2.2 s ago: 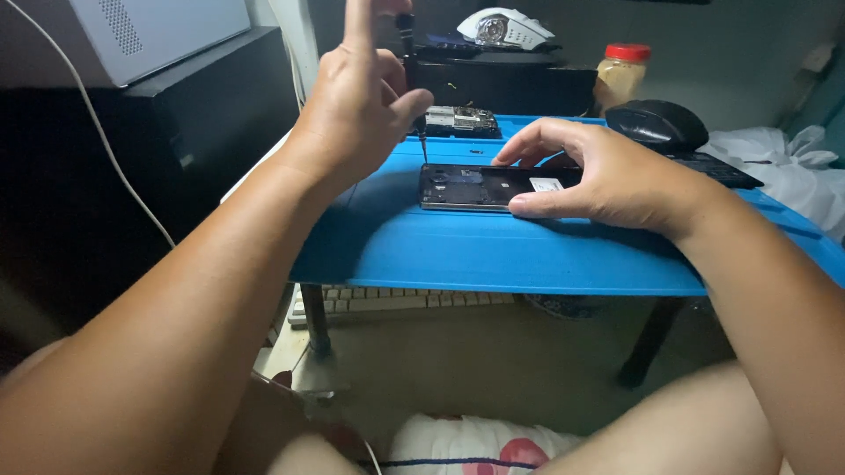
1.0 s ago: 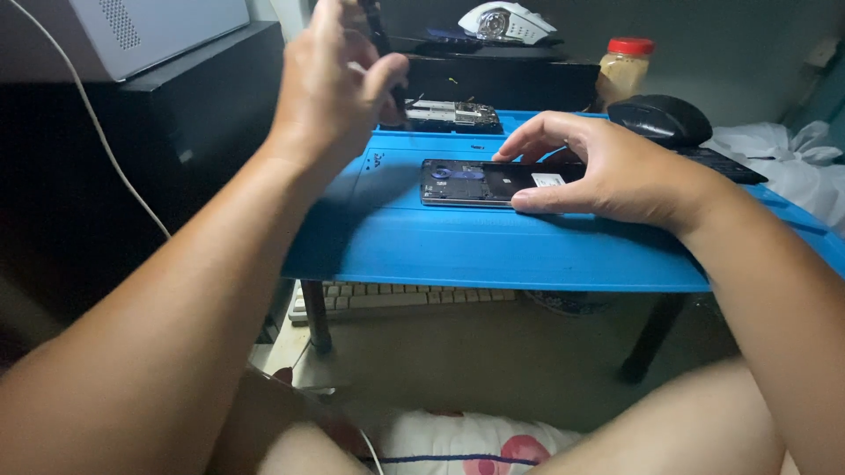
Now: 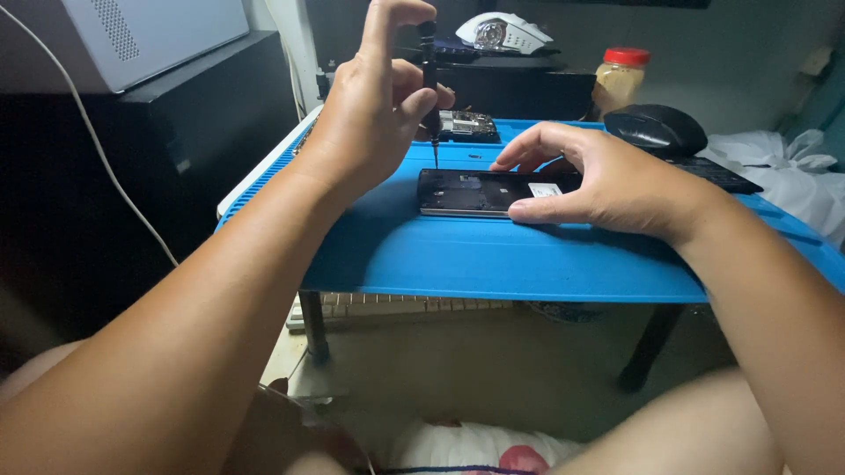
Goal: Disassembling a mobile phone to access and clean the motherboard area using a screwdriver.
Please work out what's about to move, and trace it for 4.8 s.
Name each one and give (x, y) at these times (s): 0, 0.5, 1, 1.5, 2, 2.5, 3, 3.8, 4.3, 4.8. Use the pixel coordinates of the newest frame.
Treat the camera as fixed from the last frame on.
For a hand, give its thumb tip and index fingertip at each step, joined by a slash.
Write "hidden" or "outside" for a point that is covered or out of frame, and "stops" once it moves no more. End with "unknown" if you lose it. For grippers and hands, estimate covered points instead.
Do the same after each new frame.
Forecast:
black precision screwdriver: (430, 90) (429, 92) (432, 91) (430, 92) (429, 93) (427, 93) (425, 91) (426, 90) (425, 89) (361, 75)
left hand: (435, 95)/(428, 16) (433, 74)/(421, 14) (431, 65)/(426, 16) (430, 62)/(421, 26) (434, 63)/(415, 33) (434, 61)/(411, 34) (434, 60)/(417, 16) (434, 63)/(418, 14) (438, 97)/(410, 11) (380, 73)/(356, 60)

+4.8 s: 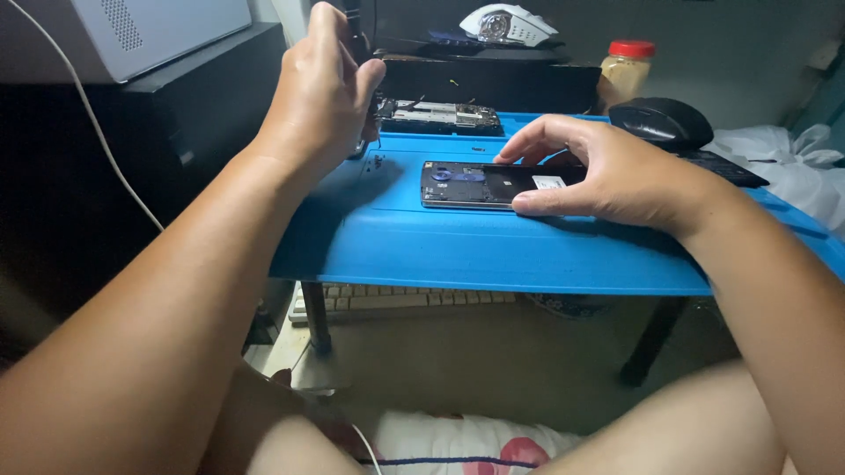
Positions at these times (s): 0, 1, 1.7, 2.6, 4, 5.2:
black precision screwdriver: (363, 66) (350, 61) (356, 56) (360, 47) (346, 48) (358, 52)
left hand: (383, 64)/(358, 51) (354, 29)/(350, 33) (361, 18)/(362, 25) (360, 12)/(362, 68) (405, 32)/(356, 85) (363, 7)/(348, 94)

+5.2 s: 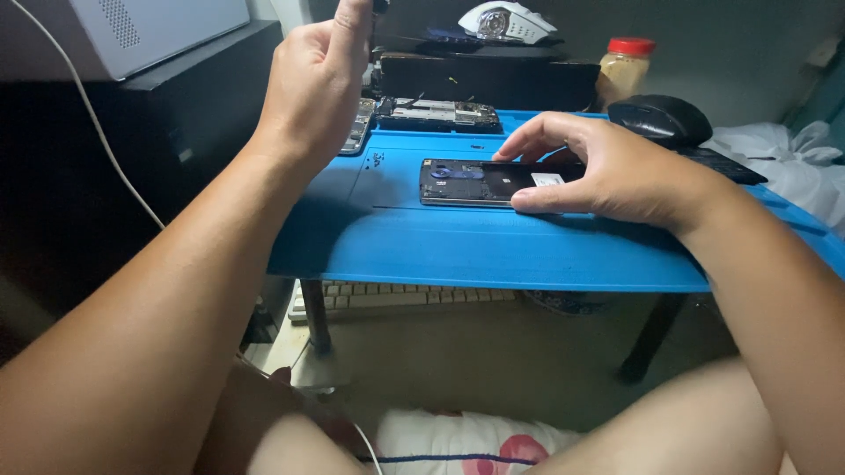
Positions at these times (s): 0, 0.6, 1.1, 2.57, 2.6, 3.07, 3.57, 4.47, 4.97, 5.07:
left hand: (362, 4)/(347, 92) (370, 5)/(348, 95) (372, 10)/(354, 101) (375, 13)/(352, 102) (375, 13)/(352, 102) (376, 12)/(344, 100) (414, 40)/(383, 83) (401, 52)/(383, 95) (392, 55)/(379, 98) (393, 56)/(381, 98)
right hand: (517, 202)/(498, 162) (517, 202)/(498, 161) (516, 201)/(497, 160) (515, 201)/(498, 161) (515, 201)/(498, 161) (516, 202)/(497, 161) (514, 203)/(496, 162) (681, 33)/(677, 37) unknown

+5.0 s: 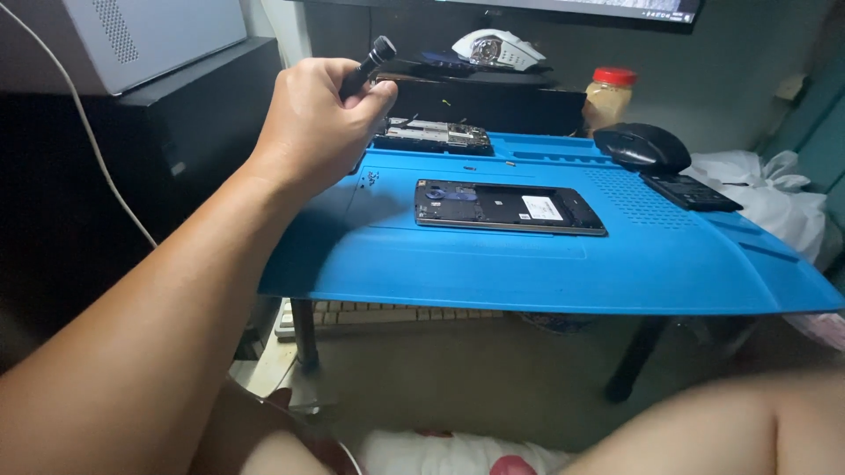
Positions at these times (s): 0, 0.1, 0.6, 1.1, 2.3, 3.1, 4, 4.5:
black precision screwdriver: (351, 86) (353, 87) (352, 79) (349, 87) (343, 85) (341, 86) (327, 98) (327, 105)
left hand: (391, 82)/(378, 123) (393, 83)/(380, 123) (393, 75)/(378, 113) (390, 76)/(372, 117) (387, 63)/(370, 105) (397, 75)/(354, 123) (348, 82)/(342, 93) (344, 89)/(340, 100)

